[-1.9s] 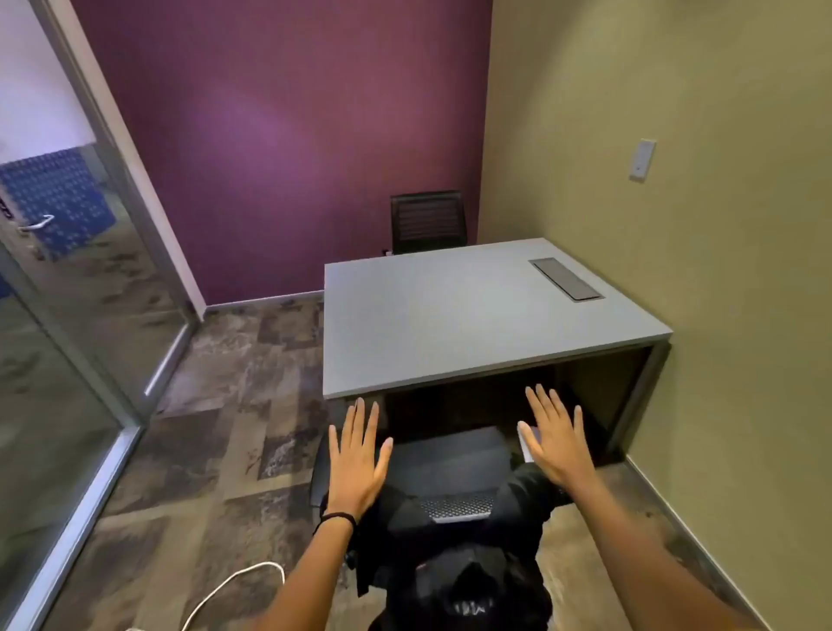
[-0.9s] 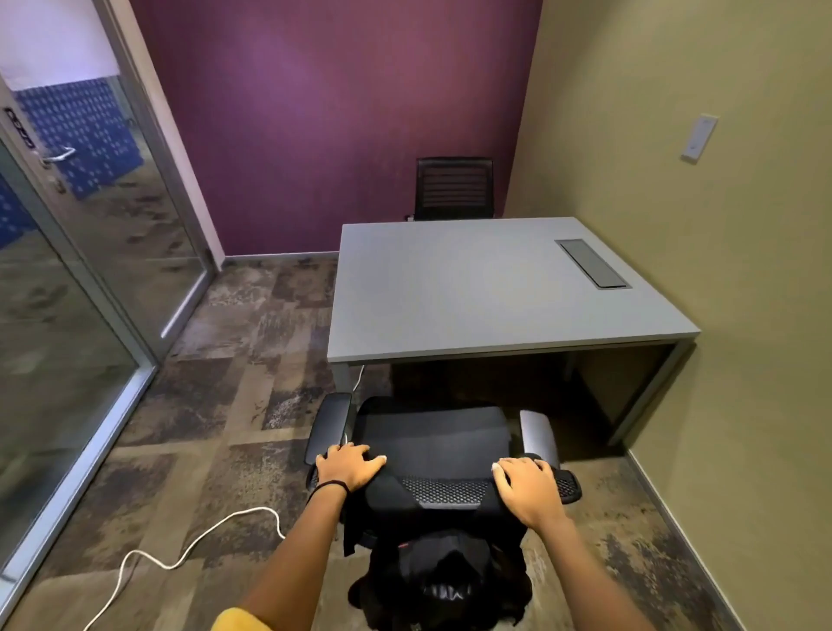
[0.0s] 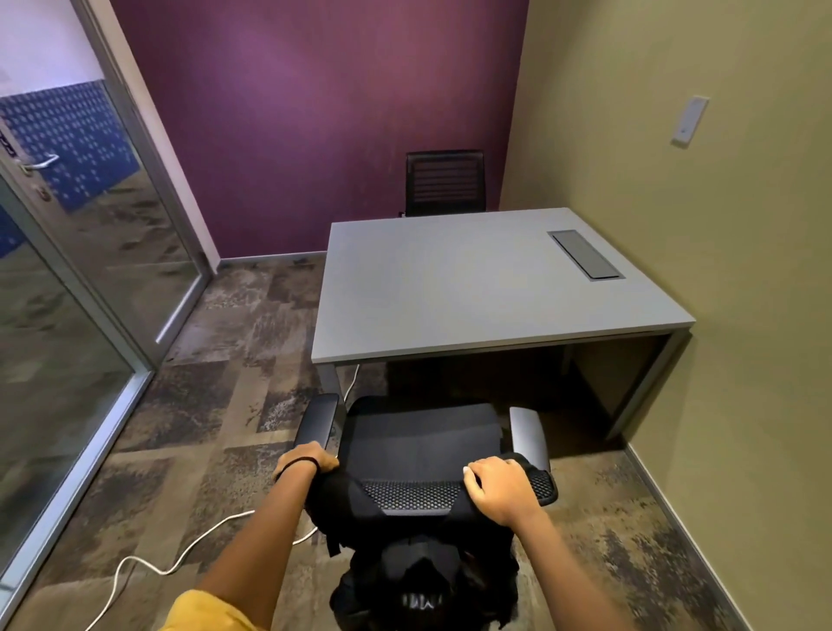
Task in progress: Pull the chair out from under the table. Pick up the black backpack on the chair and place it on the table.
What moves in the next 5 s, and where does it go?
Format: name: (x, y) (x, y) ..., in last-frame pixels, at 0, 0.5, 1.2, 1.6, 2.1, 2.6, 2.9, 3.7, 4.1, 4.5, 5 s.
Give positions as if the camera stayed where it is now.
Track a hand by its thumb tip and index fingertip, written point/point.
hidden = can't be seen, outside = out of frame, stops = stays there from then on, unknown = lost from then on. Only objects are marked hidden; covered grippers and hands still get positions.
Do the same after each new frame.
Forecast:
black backpack: (422, 576) (430, 586) (431, 605) (446, 612) (457, 627) (452, 611) (457, 622) (480, 611) (564, 628) (661, 603) (728, 507)
left hand: (339, 463)/(314, 456) (299, 471)/(291, 476) (285, 505)/(275, 496) (313, 525)/(300, 517) (378, 546)/(371, 537) (447, 618)/(421, 552) (438, 589)/(425, 542) (501, 547)/(498, 547) (578, 557)/(575, 558) (669, 543)/(661, 544) (736, 439)/(725, 442)
right hand: (466, 466)/(473, 486) (468, 466)/(481, 492) (476, 467)/(482, 490) (481, 469)/(486, 493) (479, 477)/(472, 480) (476, 484)/(470, 483) (473, 489)/(470, 484) (589, 479)/(575, 468) outside/(631, 556) (736, 608)/(720, 539) (796, 485)/(786, 465)

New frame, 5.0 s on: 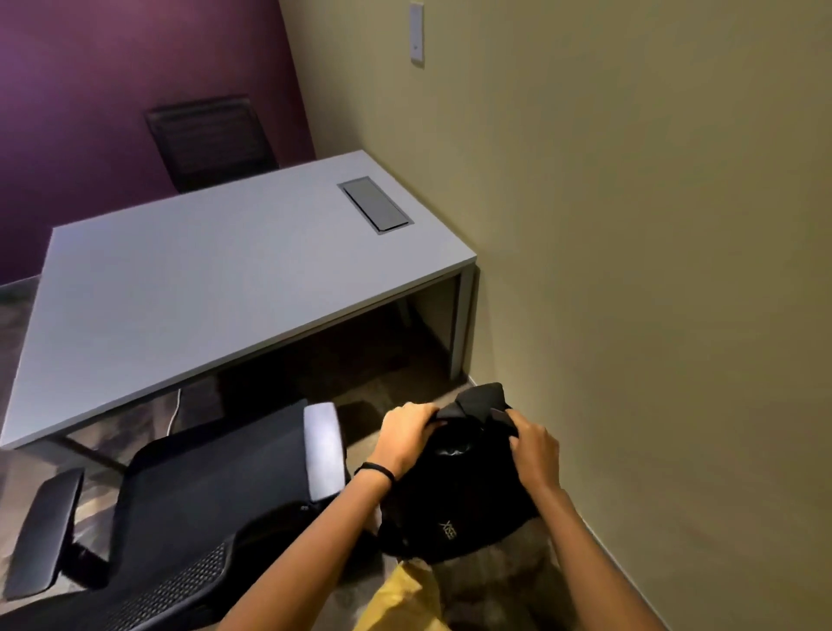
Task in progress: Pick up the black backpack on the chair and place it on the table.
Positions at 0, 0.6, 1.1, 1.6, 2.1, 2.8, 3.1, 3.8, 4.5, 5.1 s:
black backpack: (455, 484) (431, 305) (399, 189) (392, 167) (398, 194) (394, 207) (398, 202) (425, 192) (413, 193) (417, 188)
left hand: (442, 419)/(440, 420) (403, 214)/(401, 207) (357, 73)/(354, 70) (361, 44)/(357, 42) (371, 99)/(371, 98) (342, 163)/(322, 178) (347, 139)/(329, 156) (421, 124)/(403, 121) (427, 181)/(426, 173) (378, 263)/(381, 266)
right hand: (510, 438)/(504, 417) (467, 215)/(473, 225) (424, 78)/(435, 91) (413, 58)/(413, 57) (413, 116)/(410, 109) (407, 113)/(407, 116) (420, 109)/(422, 117) (454, 112)/(456, 105) (439, 154)/(451, 153) (419, 256)/(415, 256)

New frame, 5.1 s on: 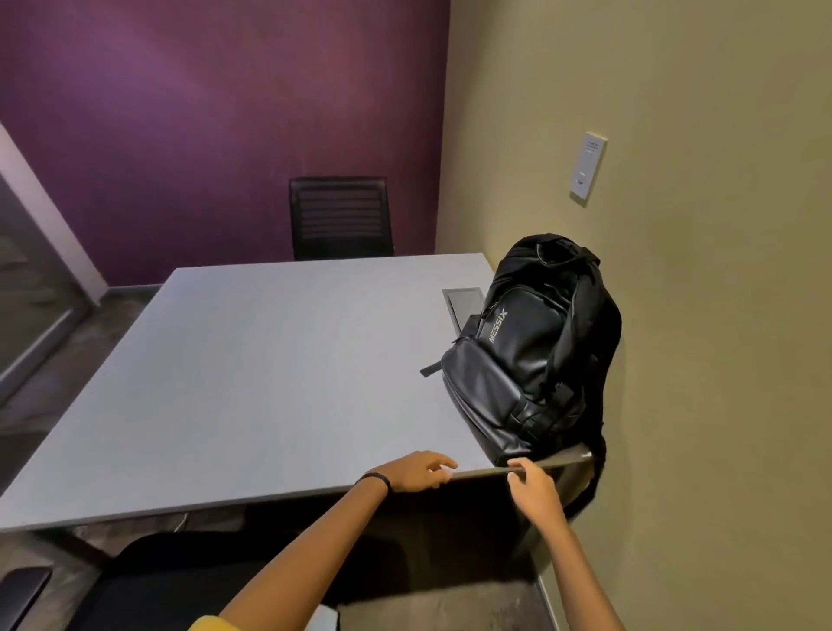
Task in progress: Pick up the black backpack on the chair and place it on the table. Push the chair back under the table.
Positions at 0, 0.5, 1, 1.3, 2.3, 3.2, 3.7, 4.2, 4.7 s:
black mesh office chair with armrests: (162, 592) (162, 592) outside hidden hidden hidden hidden hidden hidden
left hand: (450, 473)/(455, 469) outside outside outside outside outside outside outside outside
right hand: (514, 476)/(508, 466) (418, 609)/(410, 599) outside outside outside outside outside outside outside

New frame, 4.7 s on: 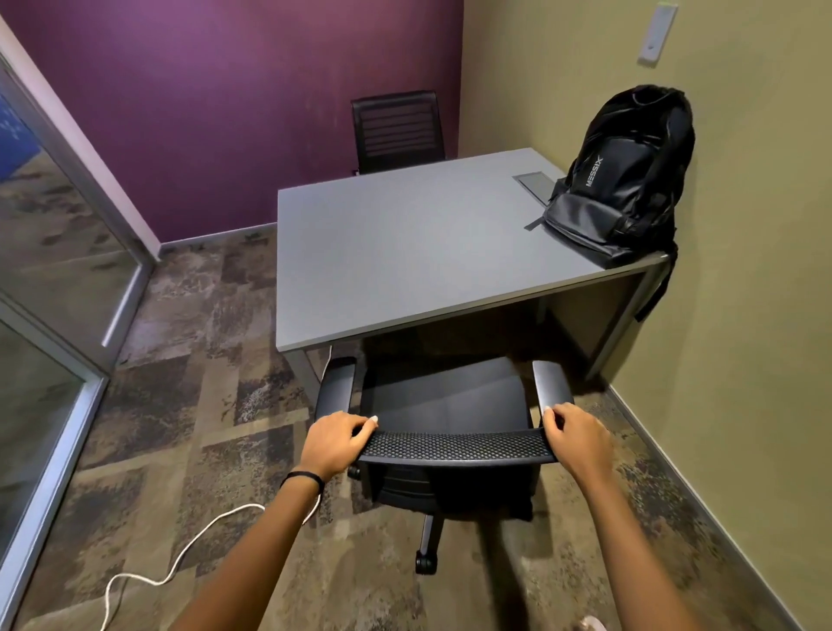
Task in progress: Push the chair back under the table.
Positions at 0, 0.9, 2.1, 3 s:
black mesh office chair with armrests: (449, 442) (503, 370) (515, 309) (511, 294)
left hand: (373, 417)/(373, 429) (425, 356)/(423, 374) (455, 295)/(452, 305) (447, 274)/(445, 289)
right hand: (550, 411)/(552, 432) (577, 332)/(586, 344) (572, 259)/(572, 273) (563, 243)/(568, 257)

